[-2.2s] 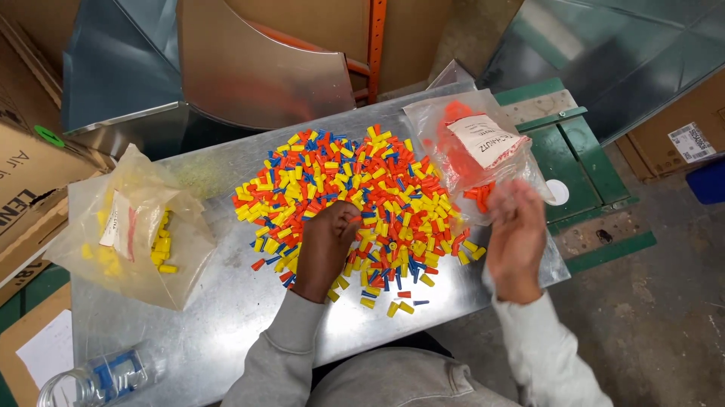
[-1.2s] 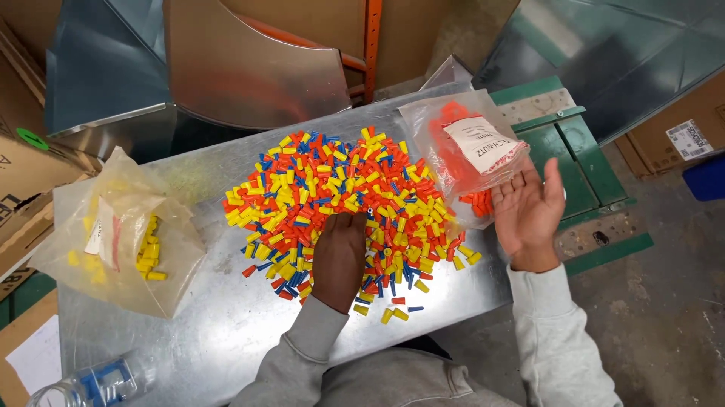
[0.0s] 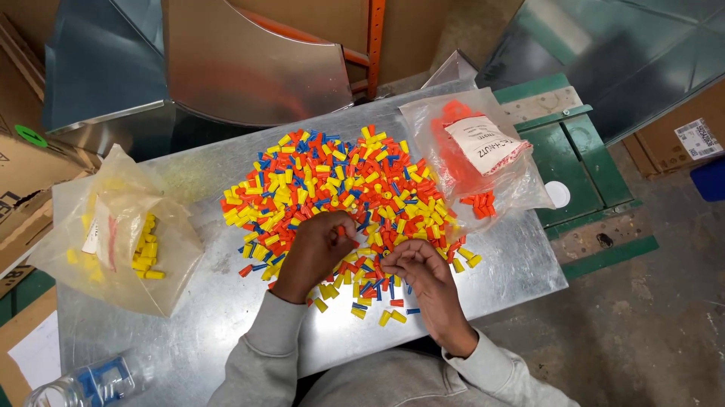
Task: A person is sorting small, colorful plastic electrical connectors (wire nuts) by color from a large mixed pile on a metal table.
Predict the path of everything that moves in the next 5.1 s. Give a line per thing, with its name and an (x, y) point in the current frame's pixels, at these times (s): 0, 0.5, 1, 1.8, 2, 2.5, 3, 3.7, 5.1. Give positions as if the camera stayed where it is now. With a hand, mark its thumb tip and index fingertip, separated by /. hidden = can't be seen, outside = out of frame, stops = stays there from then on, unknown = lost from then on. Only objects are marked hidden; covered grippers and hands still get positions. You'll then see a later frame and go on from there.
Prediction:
orange wire nuts: (341, 232) (407, 242) (405, 252) hidden hidden hidden hidden hidden hidden
left hand: (359, 242)/(353, 242) (354, 236)/(360, 222) (383, 252)/(383, 226) (391, 245)/(392, 222) (389, 250)/(396, 221) (383, 255)/(400, 224) (392, 237)/(401, 230) (393, 246)/(395, 222) (392, 241)/(389, 237)
right hand: (404, 259)/(395, 252) (416, 234)/(395, 220) (416, 247)/(393, 233) (580, 165)/(528, 163) (547, 196)/(520, 183) (450, 244)/(438, 230) (442, 243)/(430, 232) (485, 211)/(466, 197) (434, 243)/(428, 231)

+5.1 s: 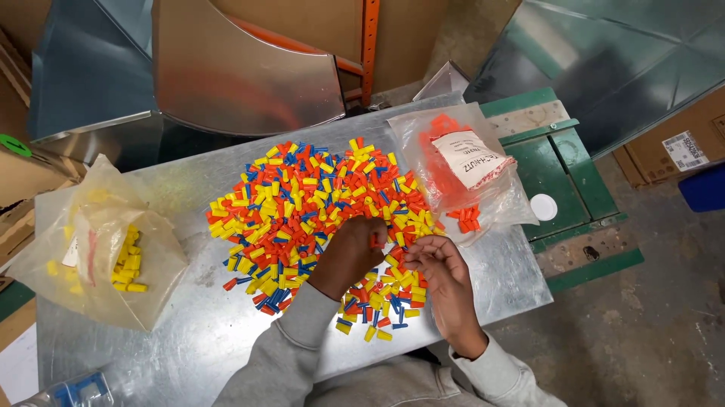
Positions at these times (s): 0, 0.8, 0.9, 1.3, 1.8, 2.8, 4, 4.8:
orange wire nuts: (375, 239) (395, 254) (407, 246) (496, 216) hidden hidden hidden hidden
left hand: (382, 253)/(379, 249) (405, 258)/(414, 237) (404, 253)/(416, 228) (378, 247)/(381, 225) (377, 242)/(386, 223) (389, 259)/(389, 240) (291, 251)/(282, 224) (276, 244)/(277, 230)
right hand: (423, 256)/(417, 244) (416, 243)/(401, 237) (419, 241)/(408, 233) (508, 204)/(501, 196) (501, 202)/(514, 188) (417, 233)/(398, 222) (444, 247)/(446, 229) (342, 278)/(332, 265)

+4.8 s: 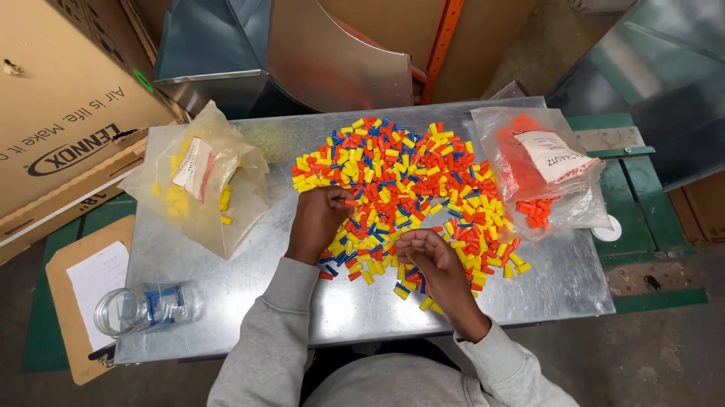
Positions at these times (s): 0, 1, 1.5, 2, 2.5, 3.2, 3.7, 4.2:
orange wire nuts: (349, 202) (400, 227) (421, 218) (415, 224) (504, 229) hidden hidden hidden
orange wire nuts: hidden hidden hidden hidden hidden hidden (369, 177) (465, 250)
left hand: (349, 210)/(351, 197) (419, 229)/(428, 208) (607, 227)/(489, 217) unknown
right hand: (410, 250)/(401, 237) (416, 212)/(404, 210) (428, 206)/(415, 203) (417, 212)/(408, 207) (512, 216)/(503, 216) (573, 194)/(582, 176) (569, 203)/(587, 191) (471, 226)/(448, 213)

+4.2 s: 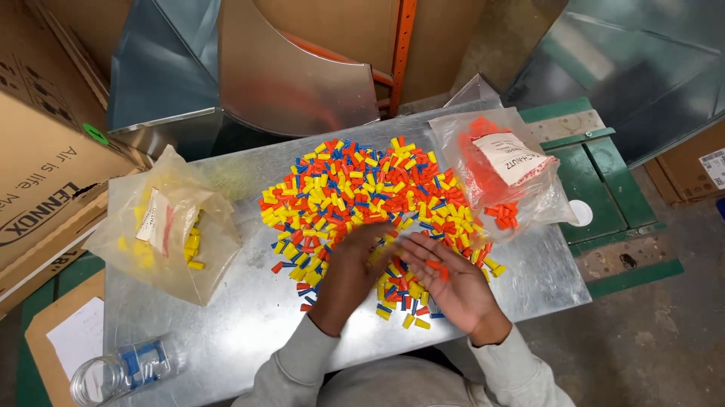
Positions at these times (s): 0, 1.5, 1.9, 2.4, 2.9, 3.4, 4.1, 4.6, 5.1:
orange wire nuts: (437, 269) (557, 219) hidden hidden hidden hidden hidden hidden hidden
orange wire nuts: hidden hidden hidden (382, 225) (541, 221) hidden hidden hidden hidden
orange wire nuts: hidden hidden hidden hidden hidden hidden (419, 255) (534, 212) hidden
left hand: (391, 251)/(396, 232) (351, 225)/(350, 205) (353, 225)/(356, 208) (389, 231)/(392, 214) (370, 242)/(367, 216) (366, 242)/(374, 227) (425, 260)/(440, 240) (396, 225)/(407, 198) (408, 214)/(418, 192)
right hand: (440, 245)/(417, 233) (572, 201)/(555, 196) (577, 159)/(550, 160) (461, 226)/(445, 216) (567, 203)/(549, 201) (549, 215)/(539, 205) (430, 244)/(414, 240) (563, 194)/(537, 197) (553, 210)/(540, 199)

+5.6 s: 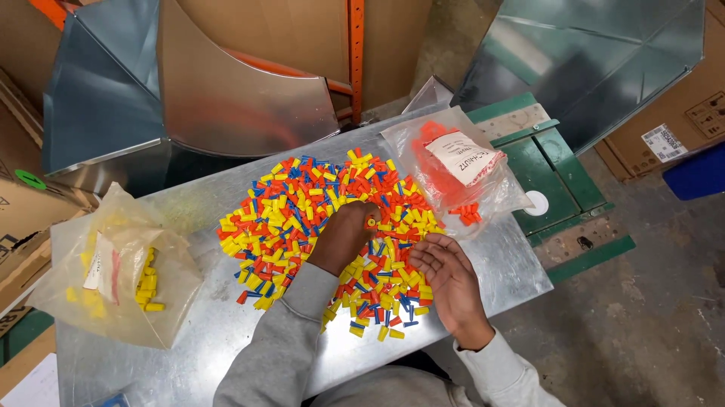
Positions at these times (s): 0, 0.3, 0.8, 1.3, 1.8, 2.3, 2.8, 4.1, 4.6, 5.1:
orange wire nuts: (372, 222) (363, 224) (358, 214) (409, 253) (431, 263) (492, 226) hidden hidden hidden hidden
left hand: (371, 233)/(380, 216) (369, 224)/(374, 215) (368, 222)/(374, 213) (384, 229)/(397, 209) (380, 238)/(381, 237) (363, 259)/(368, 244) (369, 266)/(385, 245) (436, 258)/(445, 240) unknown
right hand: (436, 250)/(430, 235) (421, 254)/(413, 243) (400, 248)/(386, 234) (417, 239)/(398, 231) (441, 246)/(420, 238) (516, 211)/(495, 207) (512, 210)/(497, 201) (472, 216)/(461, 203) (451, 202)/(455, 202) (461, 207)/(474, 203)

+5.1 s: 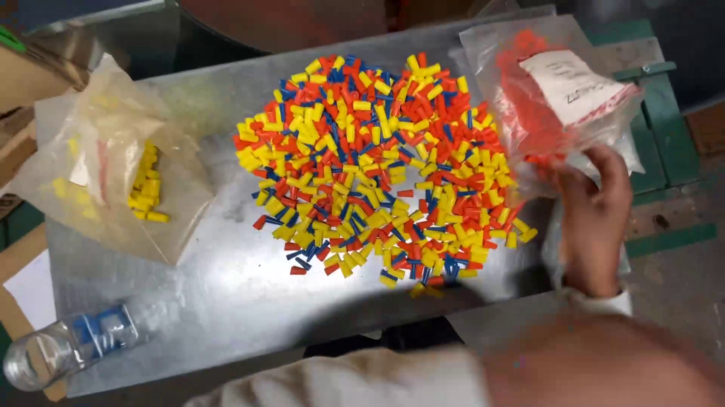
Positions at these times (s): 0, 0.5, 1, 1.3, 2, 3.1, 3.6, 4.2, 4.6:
blue wire nut: hidden hidden hidden hidden (470, 223) (417, 229) (397, 201) hidden hidden
left hand: (642, 370)/(660, 385) (391, 177)/(391, 144) (390, 189)/(404, 169) (397, 192)/(402, 176) (450, 206)/(449, 175) (431, 235)/(429, 230) (396, 205)/(400, 191) (412, 178)/(421, 154) (411, 171)/(415, 158)
right hand: (558, 162)/(580, 158) (452, 212)/(451, 189) (444, 201)/(437, 185) (445, 205)/(436, 187) (489, 197)/(462, 178) (674, 119)/(599, 95) (452, 179)/(441, 164) (435, 174)/(426, 163) (433, 170)/(427, 156)

